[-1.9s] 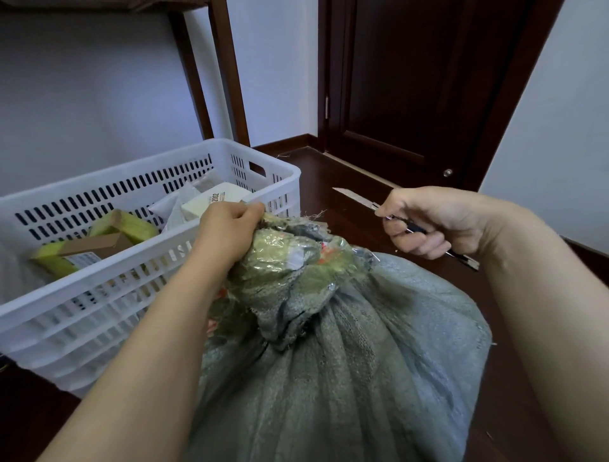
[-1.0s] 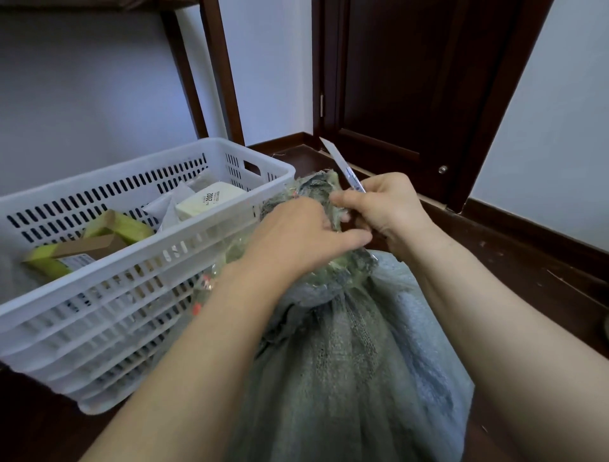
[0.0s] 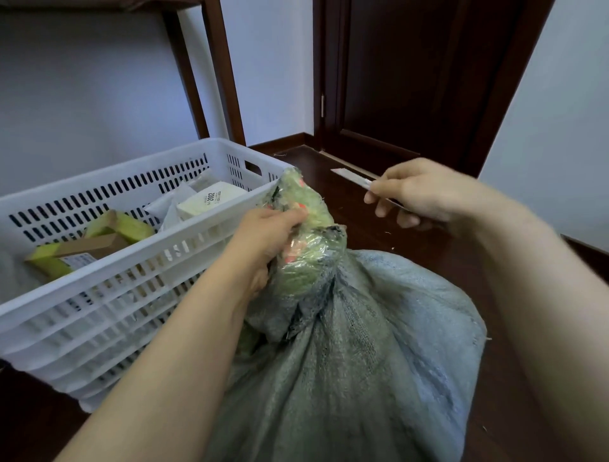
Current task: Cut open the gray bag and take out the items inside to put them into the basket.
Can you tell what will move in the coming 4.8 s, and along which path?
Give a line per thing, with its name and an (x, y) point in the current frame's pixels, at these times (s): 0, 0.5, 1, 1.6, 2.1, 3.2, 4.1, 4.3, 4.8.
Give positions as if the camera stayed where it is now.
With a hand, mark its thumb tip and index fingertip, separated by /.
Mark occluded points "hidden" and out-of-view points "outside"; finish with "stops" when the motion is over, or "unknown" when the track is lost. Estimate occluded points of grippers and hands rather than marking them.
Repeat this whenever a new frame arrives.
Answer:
gray woven sack: (343, 343) (349, 343) (345, 348) (333, 351) (335, 345) (337, 348) (325, 373) stops
slim metal utility knife: (390, 195) (367, 214) (337, 227) (418, 214) (360, 234) (367, 225) (359, 275) (348, 259) (348, 250)
left hand: (312, 210)/(307, 226) (325, 203)/(325, 224) (320, 203)/(301, 239) (297, 221)/(291, 239) (278, 206)/(265, 239) (302, 233)/(334, 205) (300, 310)/(257, 293) (292, 294)/(248, 282) (299, 309)/(247, 271)
right hand: (365, 186)/(365, 206) (355, 209)/(367, 228) (349, 214)/(364, 215) (331, 225)/(331, 234) (340, 237)/(349, 251) (342, 192)/(342, 212) (336, 253)/(332, 276) (340, 244)/(328, 251) (339, 247)/(328, 250)

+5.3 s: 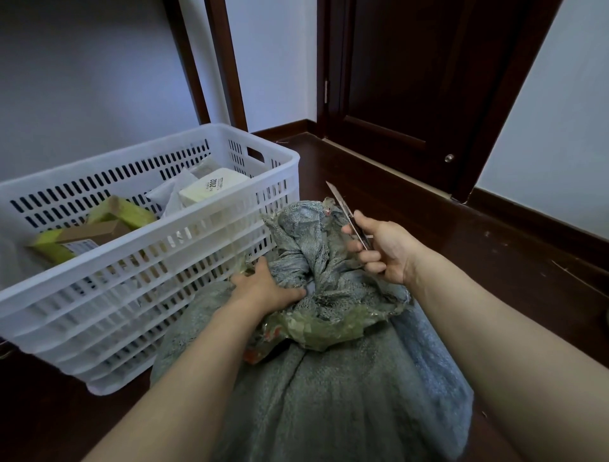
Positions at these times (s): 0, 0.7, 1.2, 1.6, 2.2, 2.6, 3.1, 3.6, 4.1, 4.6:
gray woven sack: (328, 357) (328, 355) (328, 353) (320, 322) (313, 297) (306, 322) (302, 334) (306, 338) (313, 339) (317, 334)
slim metal utility knife: (353, 224) (358, 231) (383, 239) (363, 186) (371, 131) (373, 176) (369, 176) (364, 184) (338, 164) (410, 181)
left hand: (306, 289)/(261, 255) (314, 293)/(243, 256) (250, 270)/(249, 250) (282, 182)/(258, 179) (269, 197)/(246, 115) (307, 223)/(220, 126) (256, 210)/(249, 213) (304, 162)/(292, 185) (298, 221)/(258, 192) (277, 244)/(285, 198)
right hand: (353, 215)/(346, 233) (358, 243)/(337, 228) (358, 262)/(388, 253) (347, 213)/(374, 210) (332, 175)/(342, 118) (315, 198)/(331, 193) (330, 200)/(330, 189) (322, 177)/(298, 190) (297, 223)/(313, 139) (365, 216)/(364, 200)

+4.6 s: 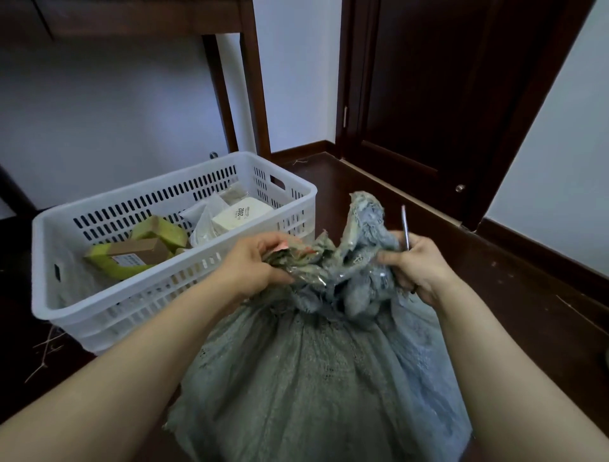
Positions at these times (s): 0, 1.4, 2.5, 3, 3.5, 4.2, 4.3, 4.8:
gray woven sack: (324, 357) (313, 371) (317, 347) (357, 284) hidden hidden outside outside
slim metal utility knife: (406, 234) (316, 253) (321, 265) (421, 182) outside outside outside (156, 2)
left hand: (295, 282)/(304, 247) (285, 242)/(299, 244) (256, 339)/(241, 330) (276, 256)/(274, 282) outside unknown
right hand: (368, 260)/(369, 245) (288, 292)/(309, 232) (306, 285)/(329, 274) (390, 208)/(431, 201) outside outside outside outside/(148, 30)

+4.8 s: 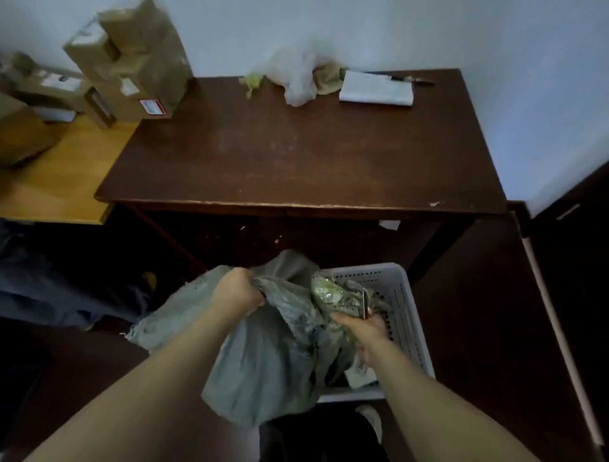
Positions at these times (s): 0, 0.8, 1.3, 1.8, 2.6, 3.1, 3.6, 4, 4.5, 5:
gray woven sack: (266, 338) (288, 310) (285, 312) (287, 314) (259, 324) (298, 327) (288, 337) (308, 337) (317, 341) (320, 346)
slim metal utility knife: (364, 305) (361, 303) (369, 299) (372, 309) (352, 263) (345, 295) (342, 291) (346, 318) (359, 335) (372, 363)
left hand: (257, 301)/(253, 298) (317, 301)/(315, 300) (256, 281)/(215, 258) (229, 269)/(229, 276) (216, 203)/(211, 222) (263, 317)/(266, 314) (272, 301)/(246, 311) (302, 325)/(264, 299) (303, 324)/(265, 297) (280, 319)/(275, 313)
right hand: (329, 316)/(348, 316) (343, 318)/(345, 293) (357, 310)/(356, 305) (366, 323)/(365, 319) (344, 278)/(345, 282) (344, 315)/(345, 285) (340, 311)/(333, 313) (344, 340)/(346, 341) (357, 354)/(367, 349) (360, 364)/(372, 367)

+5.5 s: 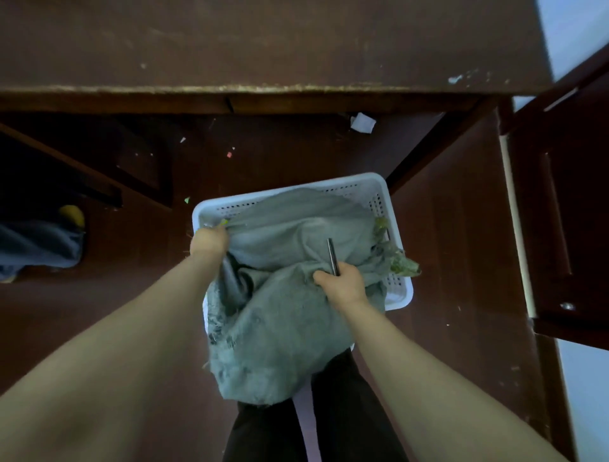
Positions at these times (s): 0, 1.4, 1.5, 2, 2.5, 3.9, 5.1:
gray woven sack: (290, 286) (250, 270) (257, 271) (261, 267) (277, 263) (270, 275) (230, 286)
slim metal utility knife: (333, 259) (301, 247) (307, 248) (360, 235) (404, 207) (327, 250) (312, 287)
left hand: (215, 225)/(210, 236) (208, 220)/(214, 211) (233, 258)/(236, 231) (239, 291)/(242, 285) (244, 295)/(242, 272) (228, 247)/(197, 273) (164, 149)/(163, 156)
right hand: (315, 276)/(316, 277) (276, 261)/(284, 275) (277, 263)/(281, 271) (339, 253)/(341, 234) (377, 216)/(379, 215) (313, 272)/(312, 273) (305, 307)/(303, 299)

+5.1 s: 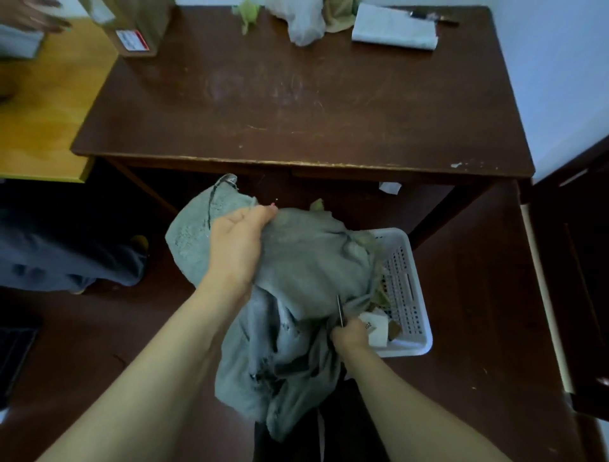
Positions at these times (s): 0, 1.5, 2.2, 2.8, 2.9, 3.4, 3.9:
gray woven sack: (285, 295) (303, 289) (308, 294) (311, 301) (316, 300) (312, 271) (309, 246)
slim metal utility knife: (341, 312) (372, 215) hidden hidden hidden (382, 255) (386, 280)
left hand: (277, 202)/(273, 205) (276, 248)/(274, 245) (301, 273)/(321, 256) (269, 266)/(301, 290) (280, 244)/(314, 271) (270, 219)/(281, 213) (262, 208)/(271, 187)
right hand: (335, 328)/(332, 323) (358, 228)/(358, 233) (300, 223)/(309, 245) (338, 286)/(340, 282) (334, 296)/(335, 290) (355, 240)/(361, 254) (363, 291)/(363, 287)

